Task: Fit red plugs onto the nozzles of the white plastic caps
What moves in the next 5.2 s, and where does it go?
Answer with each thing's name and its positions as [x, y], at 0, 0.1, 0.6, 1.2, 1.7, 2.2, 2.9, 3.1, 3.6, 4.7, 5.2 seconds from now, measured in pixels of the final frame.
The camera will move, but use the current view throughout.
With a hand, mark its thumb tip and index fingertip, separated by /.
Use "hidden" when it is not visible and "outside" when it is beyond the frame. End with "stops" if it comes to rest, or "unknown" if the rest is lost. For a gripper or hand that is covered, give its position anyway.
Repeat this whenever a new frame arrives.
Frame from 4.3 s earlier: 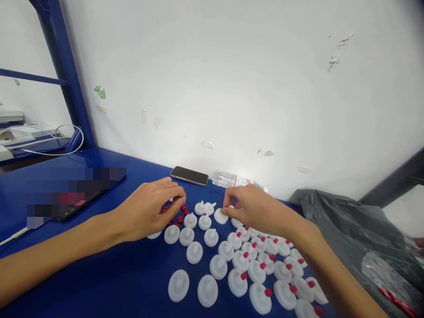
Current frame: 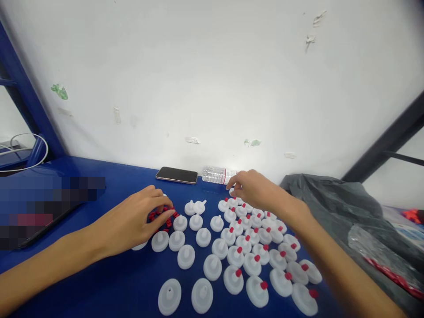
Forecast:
white plastic cap: [223, 205] [223, 205] [208, 185] [173, 199] [177, 201] [184, 210] [239, 173] [233, 197] hidden hidden hidden
white plastic cap: hidden hidden hidden hidden hidden hidden hidden hidden [215, 210] [189, 219] [181, 225]
left hand: [174, 210]/[173, 213] [173, 206]/[171, 211] [161, 193]/[152, 209] [165, 191]/[159, 206] [170, 199]/[165, 204] [172, 208]/[166, 226] [169, 200]/[158, 214] [170, 209]/[163, 218] [169, 214]/[168, 219] [175, 223]/[180, 226] [171, 216]/[176, 227]
right hand: [232, 193]/[227, 194] [230, 200]/[227, 199] [202, 186]/[202, 189] [201, 193]/[201, 195] [195, 197]/[195, 189] [173, 220]/[172, 209] [237, 175]/[235, 175] [224, 200]/[228, 199] [217, 207]/[218, 202] [181, 226]/[187, 217] [167, 243]/[182, 234]

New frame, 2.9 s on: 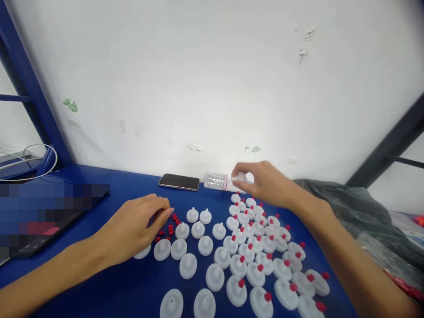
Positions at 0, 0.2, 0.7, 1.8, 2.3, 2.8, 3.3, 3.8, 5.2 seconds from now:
white plastic cap: [240, 179] [234, 204] hidden hidden hidden hidden hidden hidden hidden
white plastic cap: hidden hidden [217, 217] [190, 227] [182, 233] [240, 165] [212, 205] [213, 210] [213, 210]
white plastic cap: hidden hidden hidden hidden hidden [234, 211] [234, 211] [233, 211] [187, 221]
left hand: [171, 207]/[160, 222] [172, 216]/[165, 225] [171, 222]/[170, 227] [177, 231]/[182, 233] [173, 224]/[178, 235] [173, 206]/[166, 222] [173, 218]/[175, 222] [174, 215]/[175, 221] [173, 222]/[174, 232]
right hand: [238, 182]/[236, 182] [225, 207]/[230, 206] [218, 215]/[220, 209] [183, 234]/[188, 225] [169, 251]/[184, 242] [231, 170]/[233, 166] [216, 200]/[215, 204] [235, 215]/[228, 214] [172, 237]/[183, 226]

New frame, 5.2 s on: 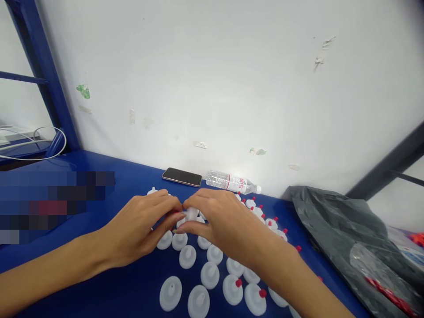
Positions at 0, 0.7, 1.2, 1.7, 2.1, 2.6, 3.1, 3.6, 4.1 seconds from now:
white plastic cap: [191, 214] [232, 214] hidden hidden hidden hidden hidden hidden hidden
white plastic cap: [235, 266] [235, 266] [235, 266] [236, 265] [222, 232] [187, 220] [188, 212] [196, 220] [246, 245]
left hand: [179, 213]/[178, 223] [180, 210]/[173, 219] [179, 210]/[175, 218] [180, 208]/[176, 215] [177, 209]/[182, 210] [191, 225]/[186, 222] [189, 211]/[181, 216] [185, 209]/[163, 230] [177, 206]/[170, 211]
right hand: [177, 227]/[186, 218] [223, 220]/[223, 220] [231, 251]/[226, 248] [253, 277]/[239, 262] [228, 229]/[229, 236] [183, 236]/[181, 217] [187, 216]/[182, 211] [202, 221]/[195, 209] [242, 247]/[242, 248]

